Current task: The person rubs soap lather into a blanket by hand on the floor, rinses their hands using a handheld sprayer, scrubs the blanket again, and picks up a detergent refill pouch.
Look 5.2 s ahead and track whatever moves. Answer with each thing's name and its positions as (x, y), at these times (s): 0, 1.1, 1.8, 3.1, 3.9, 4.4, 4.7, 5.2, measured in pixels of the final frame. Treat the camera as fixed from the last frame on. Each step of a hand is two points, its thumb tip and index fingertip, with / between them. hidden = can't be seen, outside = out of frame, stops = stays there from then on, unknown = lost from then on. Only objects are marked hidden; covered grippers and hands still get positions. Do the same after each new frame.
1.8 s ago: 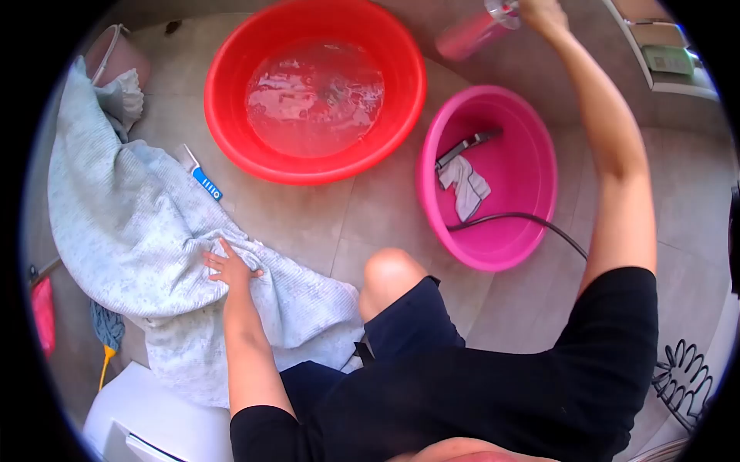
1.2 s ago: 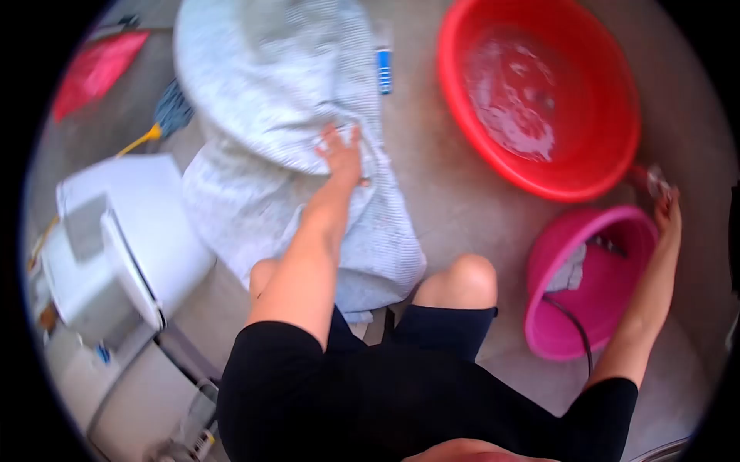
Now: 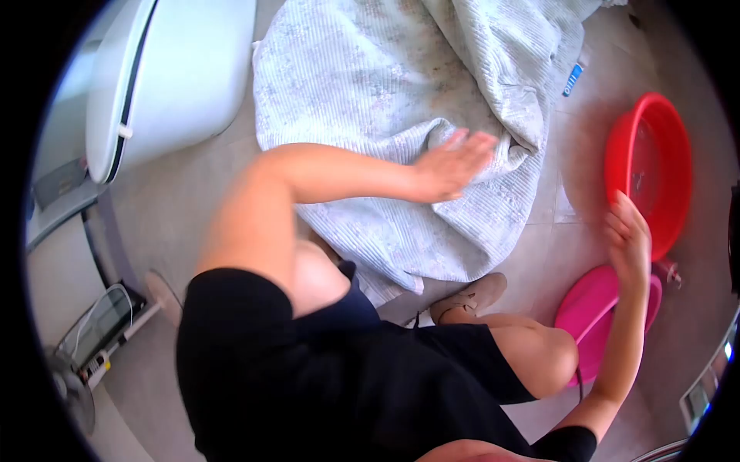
pale blue quilted floral blanket: (410, 127) (375, 122) (374, 129) (379, 140) (382, 142) (381, 139) (383, 143) (386, 143)
left hand: (463, 188)/(491, 156) (387, 118)/(393, 80) (380, 171)/(398, 159) (367, 178)/(381, 142) (368, 175)/(382, 139) (367, 177)/(384, 133) (368, 175)/(386, 136) (375, 163)/(387, 129)
right hand: (624, 206)/(615, 190) (393, 134)/(397, 101) (408, 105)/(420, 80) (415, 109)/(417, 84) (405, 137)/(397, 106) (400, 120)/(407, 96) (396, 122)/(400, 98) (393, 150)/(402, 122)

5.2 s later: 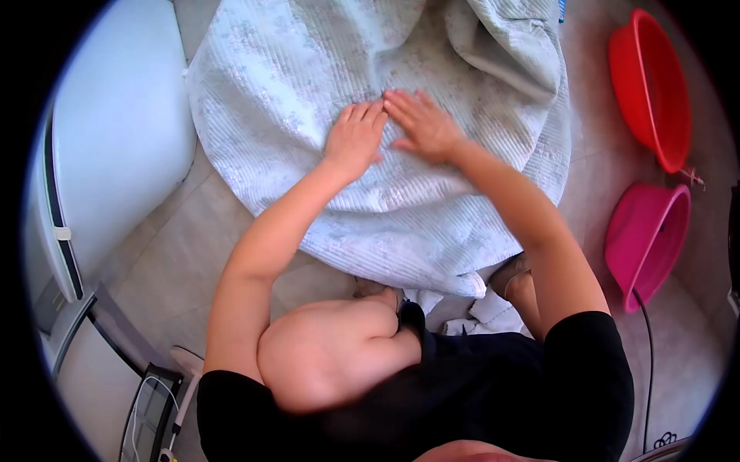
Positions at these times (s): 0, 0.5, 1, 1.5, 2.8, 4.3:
pale blue quilted floral blanket: (387, 127) (392, 124) (438, 121) (471, 117) (492, 128) (500, 130)
left hand: (381, 156)/(383, 110) (409, 121)/(399, 106) (430, 52)/(404, 71) (479, 31)/(500, 42) (490, 35)/(510, 42) (514, 64)/(511, 84)
right hand: (398, 133)/(398, 95) (449, 113)/(445, 84) (479, 32)/(464, 25) (482, 33)/(493, 50) (505, 68)/(507, 74) (513, 107)/(535, 109)

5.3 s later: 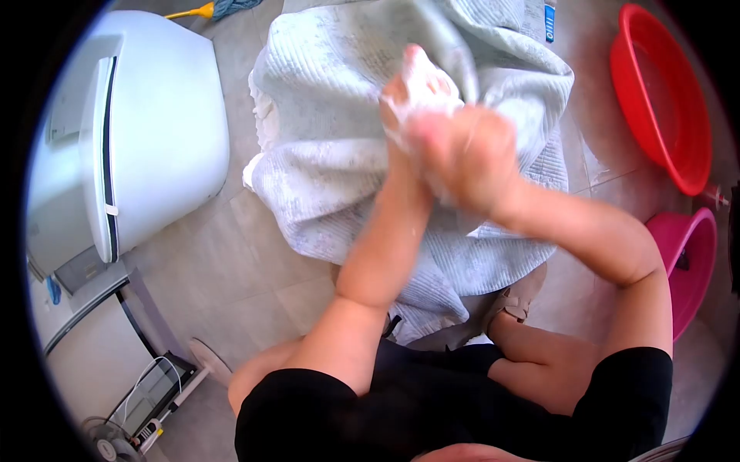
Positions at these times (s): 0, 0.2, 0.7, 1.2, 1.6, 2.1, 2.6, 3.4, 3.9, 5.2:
pale blue quilted floral blanket: (416, 144) (416, 154) (419, 156) (424, 155) (426, 155) (424, 151) (422, 161) (428, 164) (433, 153) (418, 158)
left hand: (415, 71)/(436, 74) (405, 62)/(437, 55) (396, 56)/(417, 80) (443, 90)/(437, 67) (403, 93)/(437, 86) (425, 86)/(411, 63) (392, 66)/(429, 58) (417, 83)/(416, 93) (460, 120)/(464, 105) (436, 90)/(442, 103)
right hand: (418, 126)/(423, 134) (421, 40)/(437, 67) (402, 138)/(426, 139) (432, 88)/(433, 85) (386, 141)/(417, 134) (401, 106)/(435, 114) (420, 66)/(426, 47) (500, 149)/(484, 91) (504, 92)/(485, 49) (503, 63)/(473, 71)

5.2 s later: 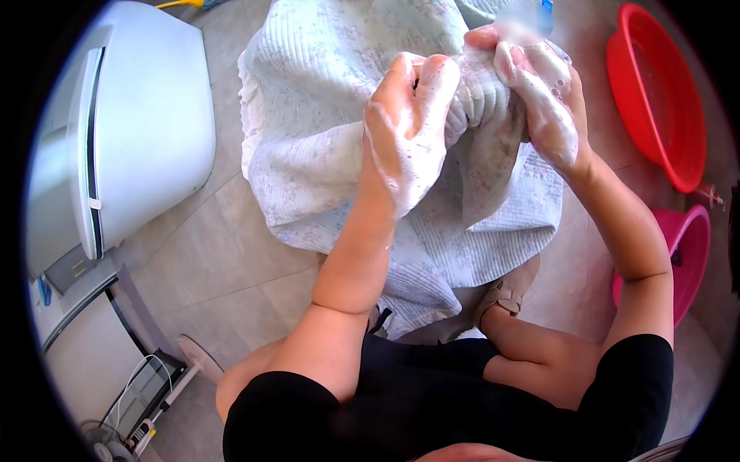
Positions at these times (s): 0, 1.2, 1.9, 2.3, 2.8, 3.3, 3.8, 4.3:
pale blue quilted floral blanket: (414, 139) (409, 140) (395, 137) (390, 137) (395, 139) (406, 169) (411, 166) (406, 130)
left hand: (435, 67)/(441, 82) (415, 70)/(438, 67) (434, 71)/(455, 74) (450, 72)/(455, 80) (445, 71)/(459, 86) (436, 170)/(426, 131) (428, 134)/(422, 126) (353, 59)/(343, 46)
right hand: (509, 39)/(475, 49) (383, 136)/(383, 110) (427, 75)/(420, 49) (427, 83)/(421, 51) (445, 62)/(441, 51) (511, 185)/(498, 179) (479, 152)/(469, 118) (482, 41)/(457, 36)

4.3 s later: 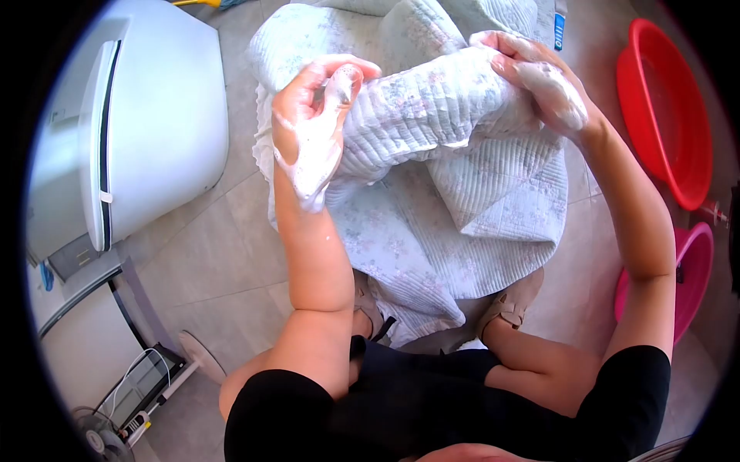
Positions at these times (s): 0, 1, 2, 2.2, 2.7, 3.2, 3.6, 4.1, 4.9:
pale blue quilted floral blanket: (422, 150) (418, 148) (420, 147) (426, 148) (422, 152) (408, 140) (424, 149) (428, 151) (427, 159)
left hand: (375, 79)/(365, 64) (433, 62)/(437, 64) (400, 70)/(406, 58) (394, 67)/(419, 55) (396, 66)/(421, 63) (427, 86)/(431, 77) (401, 81)/(426, 72) (404, 77)/(425, 74) (411, 58)/(438, 53)
right hand: (498, 67)/(473, 59) (414, 85)/(418, 82) (379, 103)/(399, 95) (399, 70)/(413, 63) (401, 71)/(416, 67) (414, 104)/(417, 92) (406, 98)/(414, 91) (414, 83)/(422, 80) (452, 56)/(450, 51)

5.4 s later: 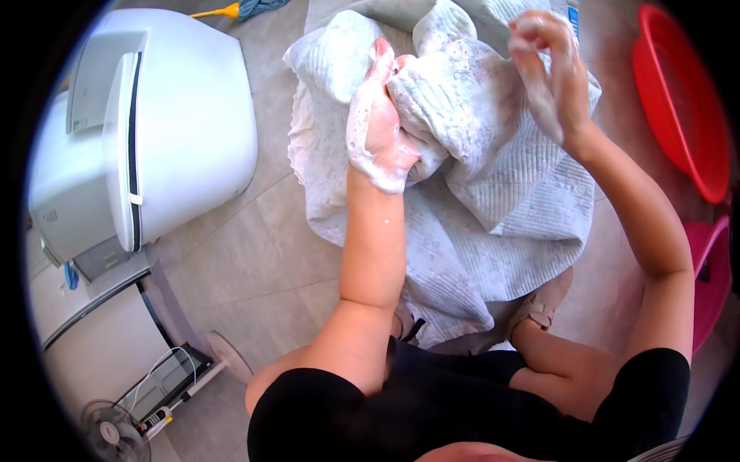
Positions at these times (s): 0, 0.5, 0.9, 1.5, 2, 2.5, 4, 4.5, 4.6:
pale blue quilted floral blanket: (447, 150) (448, 151) (453, 153) (440, 163) (424, 161) (441, 148) (414, 103) (425, 113) (433, 121)
left hand: (380, 48)/(414, 63) (404, 82)/(404, 72) (496, 141)/(478, 74) (497, 142)/(485, 112) (492, 154)/(457, 108) (324, 63)/(306, 67) (282, 35)/(298, 30) (306, 40)/(295, 32) (309, 42)/(289, 26)
right hand: (504, 53)/(507, 26) (515, 104)/(520, 84) (525, 82)/(514, 36) (451, 103)/(466, 91) (526, 162)/(514, 140) (482, 32)/(495, 38) (531, 62)/(496, 8) (532, 70)/(500, 25) (532, 70)/(504, 30)

